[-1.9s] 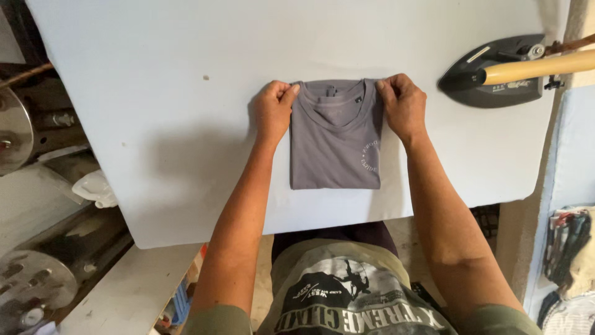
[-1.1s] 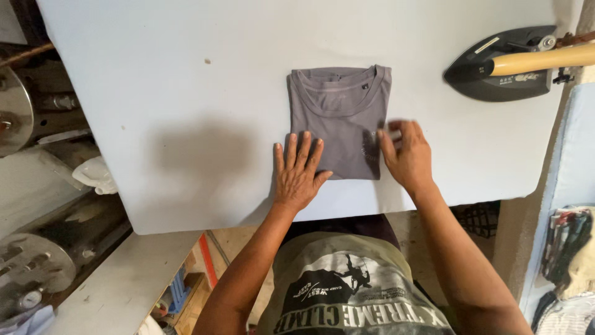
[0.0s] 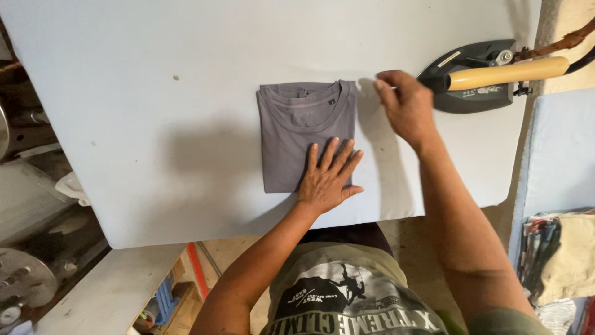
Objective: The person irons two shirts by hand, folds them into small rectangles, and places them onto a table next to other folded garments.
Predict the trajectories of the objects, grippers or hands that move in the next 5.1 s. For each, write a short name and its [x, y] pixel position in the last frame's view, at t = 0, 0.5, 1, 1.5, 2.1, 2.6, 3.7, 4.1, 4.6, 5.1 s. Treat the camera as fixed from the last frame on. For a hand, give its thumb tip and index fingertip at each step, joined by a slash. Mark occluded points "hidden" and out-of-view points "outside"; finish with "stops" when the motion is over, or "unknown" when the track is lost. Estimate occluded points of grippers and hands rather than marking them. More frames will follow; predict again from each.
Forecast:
black iron with wooden handle: [470, 79] [464, 82] [348, 110] [342, 108] [300, 146] [295, 106] [328, 167] [336, 174] [435, 68] [494, 59]
left hand: [363, 191]/[361, 152] [314, 180]/[295, 152] [269, 187]/[263, 189] [270, 194]/[265, 193] [273, 190]/[268, 189] [269, 191]/[264, 190] [233, 190]/[235, 190] [233, 189]/[234, 191] [251, 190]/[246, 188] [267, 181]/[256, 182]
right hand: [381, 83]/[381, 79] [475, 93]/[488, 72] [349, 99]/[368, 90] [327, 105]/[349, 85] [288, 155]/[299, 131] [275, 90]/[295, 80] [322, 183]/[325, 166] [324, 186]/[338, 176] [442, 58]/[464, 51] [505, 77]/[538, 38]

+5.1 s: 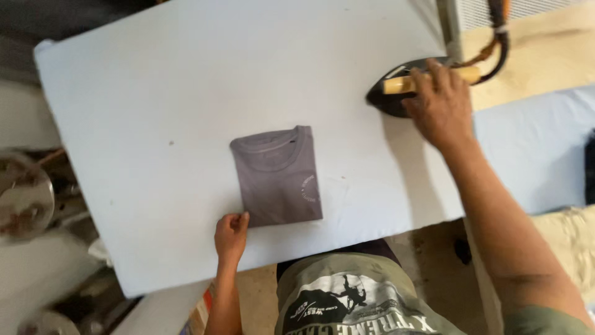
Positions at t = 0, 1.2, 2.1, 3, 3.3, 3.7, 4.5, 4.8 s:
folded gray T-shirt: [277, 179] [279, 193] [281, 200] outside outside outside outside outside
left hand: [246, 216]/[240, 219] [268, 255]/[268, 254] [264, 185]/[256, 179] outside outside outside outside outside
right hand: [408, 103]/[417, 72] [300, 229]/[307, 227] [319, 236]/[329, 224] outside outside outside outside outside

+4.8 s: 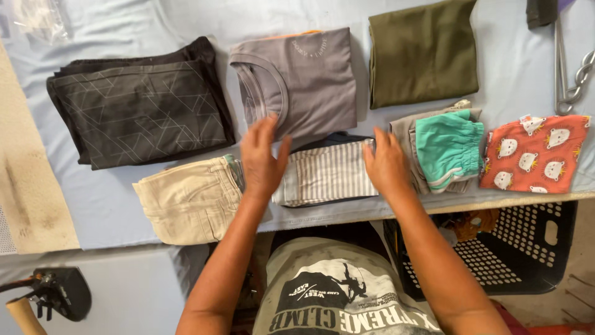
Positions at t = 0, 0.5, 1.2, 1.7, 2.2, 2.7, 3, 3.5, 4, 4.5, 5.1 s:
folded gray-and-white striped garment: [327, 174] [308, 176] [308, 181] [325, 172] stops
olive-brown garment: hidden hidden hidden hidden hidden hidden hidden hidden hidden [527, 253] [499, 222]
left hand: [288, 139]/[273, 117] [336, 183]/[336, 176] [320, 186]/[324, 178] [343, 198]/[347, 177] [339, 201]/[346, 178] [292, 105]/[281, 72] [291, 84]/[275, 48] [307, 96]/[297, 56] [344, 120]/[344, 81] [499, 227]/[526, 215] [492, 208]/[517, 196]
right hand: [363, 146]/[376, 128] [337, 203]/[340, 194] [370, 179]/[378, 168] [416, 157]/[434, 138] [436, 160]/[441, 145] [318, 104]/[327, 71] [302, 78]/[314, 40] [346, 114]/[359, 113] [385, 203]/[388, 192] [431, 263]/[430, 260] [432, 232]/[434, 231]

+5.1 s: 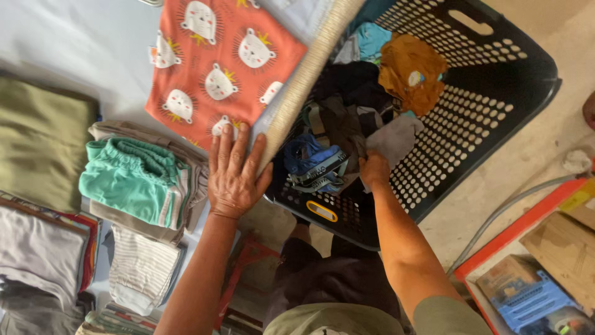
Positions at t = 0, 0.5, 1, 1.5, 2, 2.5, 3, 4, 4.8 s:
olive-brown garment: [342, 128] [399, 171] outside outside outside [233, 281] [267, 223] hidden [237, 212]
blue underwear with gray waistband: [314, 163] [314, 163] [314, 163] [314, 163] [314, 163] [311, 158] [339, 195] [291, 199] [308, 197]
light gray cloth: [394, 141] [394, 141] [394, 141] [394, 141] [394, 141] [394, 141] [394, 141] [439, 133] [415, 167]
black garment: [353, 84] [353, 84] [353, 84] [353, 84] [353, 84] [353, 84] [353, 84] [390, 146] [359, 100]
left hand: [269, 163]/[261, 133] [268, 168]/[258, 139] [271, 194]/[263, 173] [315, 249]/[316, 234] [361, 242]/[376, 225] [290, 262]/[268, 235] [328, 223]/[330, 225] [282, 228]/[282, 227] [305, 222]/[302, 222]
right hand: [360, 156]/[368, 148] [476, 156]/[471, 139] [561, 290]/[534, 267] [500, 302]/[487, 310] [388, 299]/[380, 290] [331, 175]/[325, 167] [318, 262]/[324, 259] [451, 166]/[446, 163] [429, 207]/[435, 199]

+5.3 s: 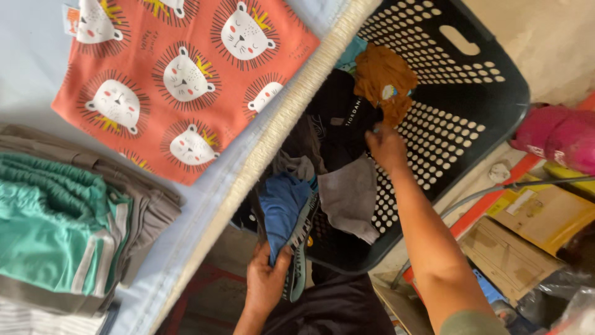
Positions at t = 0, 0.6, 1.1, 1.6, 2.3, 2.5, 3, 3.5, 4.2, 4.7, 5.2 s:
blue underwear with gray waistband: [288, 212] [296, 191] [291, 166] hidden hidden hidden hidden hidden hidden hidden hidden
orange cartoon-print T-shirt: [385, 86] [405, 114] [338, 202] [307, 254] outside outside outside outside outside outside outside
left hand: [287, 248]/[285, 244] [303, 220]/[299, 214] [297, 205]/[322, 208] [286, 297]/[286, 286] outside outside outside outside outside outside outside
right hand: [367, 132]/[375, 125] [433, 150]/[424, 150] [316, 329]/outside outside outside outside outside outside outside outside outside

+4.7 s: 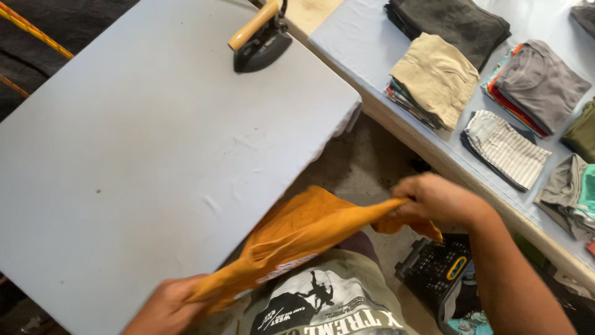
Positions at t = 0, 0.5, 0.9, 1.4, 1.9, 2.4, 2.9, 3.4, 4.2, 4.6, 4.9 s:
orange cartoon-print T-shirt: [302, 234] [192, 170] [204, 169] [206, 164] [208, 163] [178, 164] [90, 128] [122, 150] [180, 160] stops
left hand: [205, 297]/[219, 282] [134, 229]/[105, 223] [214, 235]/[207, 247] [227, 252]/[206, 250] [232, 234]/[220, 236] [133, 294]/[123, 272] outside [92, 304]/[84, 280] [216, 199]/[209, 190] [375, 129]/[370, 121] [394, 81]/[386, 76]
right hand: [396, 211]/[393, 201] [253, 135]/[253, 124] [279, 150]/[285, 150] [284, 184]/[275, 176] [280, 138]/[275, 134] [284, 118]/[259, 107] outside [250, 114]/[233, 115] [378, 135]/[378, 128] [441, 110]/[454, 92] [436, 107]/[448, 87]

